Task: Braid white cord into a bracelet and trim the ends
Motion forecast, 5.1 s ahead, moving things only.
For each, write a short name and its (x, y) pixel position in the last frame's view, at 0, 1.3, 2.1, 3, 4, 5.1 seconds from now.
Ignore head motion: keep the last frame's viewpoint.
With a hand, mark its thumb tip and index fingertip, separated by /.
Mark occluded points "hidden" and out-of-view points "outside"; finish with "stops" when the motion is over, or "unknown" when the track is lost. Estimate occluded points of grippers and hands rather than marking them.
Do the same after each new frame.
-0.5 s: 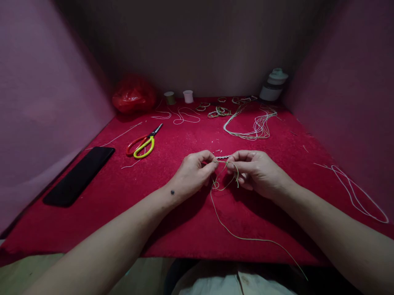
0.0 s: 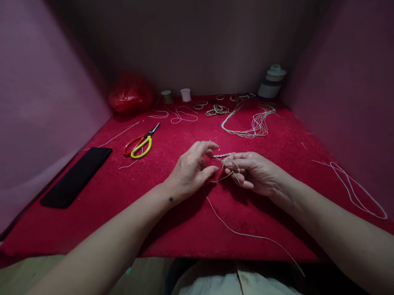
small green and white braided cord bracelet: (227, 168) (227, 170) (218, 171) (221, 197) (222, 173) (222, 167)
left hand: (215, 169)/(218, 152) (222, 159)/(218, 161) (222, 159)/(214, 162) (234, 181)/(227, 174) (225, 173)/(219, 172) (224, 172)/(218, 167)
right hand: (225, 166)/(227, 166) (223, 162)/(224, 161) (219, 169)/(222, 174) (227, 195)/(226, 194) (223, 177)/(226, 188) (222, 162)/(224, 172)

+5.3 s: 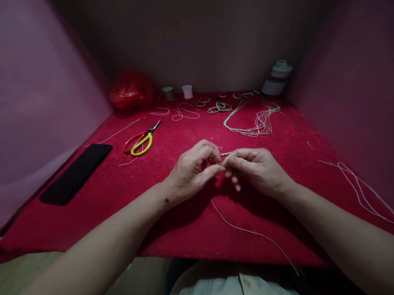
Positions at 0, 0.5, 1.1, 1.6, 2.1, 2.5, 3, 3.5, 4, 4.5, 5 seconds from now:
left hand: (223, 167)/(219, 168) (220, 163)/(219, 168) (219, 165)/(217, 169) (215, 159)/(215, 160) (222, 171)/(221, 171) (228, 166)/(223, 163) (223, 158)/(219, 165) (222, 158)/(219, 166) (223, 156)/(219, 166) (221, 156)/(218, 164) (217, 156)/(214, 163)

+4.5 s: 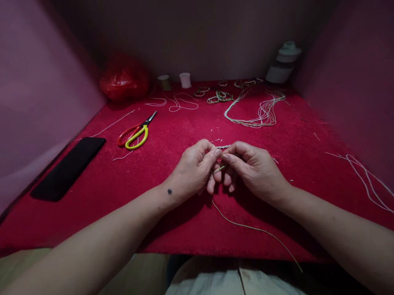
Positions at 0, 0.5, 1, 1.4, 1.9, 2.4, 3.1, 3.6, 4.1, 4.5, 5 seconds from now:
small green and white braided cord bracelet: (220, 167) (221, 165) (224, 162) (225, 161) (228, 168) (225, 157) (226, 158) (222, 154) (223, 157) stops
left hand: (221, 149)/(218, 158) (216, 148)/(213, 156) (216, 156)/(212, 164) (226, 162)/(225, 164) (229, 165)/(223, 165) (220, 162)/(223, 164) (217, 158)/(219, 162) (219, 158)/(216, 161) (219, 159)/(219, 162) (221, 153)/(218, 155) (224, 156)/(221, 153)
right hand: (220, 155)/(222, 163) (225, 152)/(225, 160) (230, 150)/(228, 158) (226, 153)/(224, 158) (224, 154)/(223, 160) (226, 152)/(225, 158) (228, 147)/(228, 144) (223, 159)/(221, 158) (222, 156)/(223, 164) (225, 150)/(230, 164) (225, 150)/(228, 163)

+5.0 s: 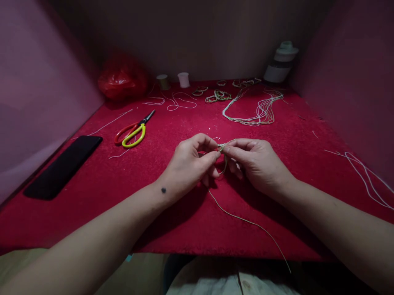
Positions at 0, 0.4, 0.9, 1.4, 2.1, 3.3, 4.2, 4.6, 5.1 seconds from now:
small green and white braided cord bracelet: (222, 152) (221, 157) (222, 154) (221, 153) (221, 159) (219, 158) (220, 161) (223, 165) (225, 166)
left hand: (221, 153)/(218, 150) (221, 153)/(221, 154) (221, 152)/(219, 151) (220, 155)/(221, 158) (218, 159)/(220, 164) (216, 160)/(217, 161) (217, 160)/(218, 165) stops
right hand: (221, 147)/(225, 160) (218, 159)/(222, 169) (221, 147)/(220, 153) (220, 150)/(221, 152) (220, 159)/(224, 155) (222, 152)/(229, 148) (221, 152)/(228, 152) (221, 146)/(232, 151) (222, 147)/(231, 151)

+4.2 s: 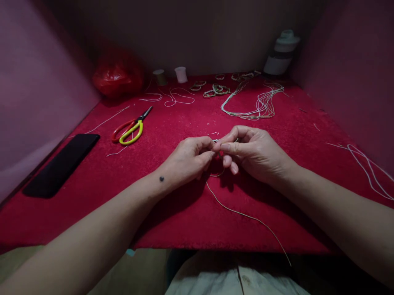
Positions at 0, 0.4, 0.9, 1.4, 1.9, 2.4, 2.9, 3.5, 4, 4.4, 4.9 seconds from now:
small green and white braided cord bracelet: (219, 156) (221, 160) (224, 161) (222, 156) (216, 155) (214, 163) (214, 154) (221, 150) (218, 148) stops
left hand: (216, 155)/(216, 160) (214, 155)/(218, 161) (213, 156)/(217, 161) (218, 144)/(217, 146) (225, 148)/(216, 157) (223, 153)/(213, 158) (209, 134)/(205, 142) (222, 153)/(218, 151) (215, 146)/(213, 151) (213, 149)/(215, 153) (214, 149)/(216, 153)
right hand: (219, 146)/(227, 146) (218, 140)/(230, 145) (220, 141)/(230, 145) (222, 135)/(228, 141) (212, 145)/(222, 150) (209, 151)/(223, 153) (223, 136)/(232, 142) (228, 133)/(233, 137) (222, 142)/(224, 138) (216, 150)/(219, 157) (215, 147)/(218, 157)

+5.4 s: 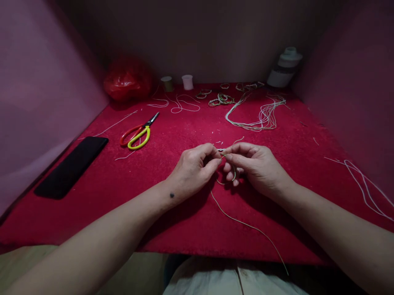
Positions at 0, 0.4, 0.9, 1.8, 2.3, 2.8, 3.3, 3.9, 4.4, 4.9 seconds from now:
small green and white braided cord bracelet: (225, 159) (225, 160) (222, 166) (223, 164) (223, 168) (221, 171) (222, 166) (220, 162) (221, 164) (222, 165)
left hand: (219, 160)/(220, 164) (220, 159)/(222, 162) (217, 159)/(222, 163) (218, 160)/(220, 166) (225, 165)/(225, 172) (224, 161)/(222, 161) (219, 168)/(219, 172) (220, 163)/(221, 162) stops
right hand: (223, 155)/(224, 156) (225, 154)/(225, 157) (224, 157)/(225, 161) (223, 159)/(233, 167) (222, 169)/(226, 176) (220, 167)/(225, 175) (222, 164)/(226, 170) (222, 164)/(223, 168) (226, 160)/(223, 161) (224, 161)/(222, 160)

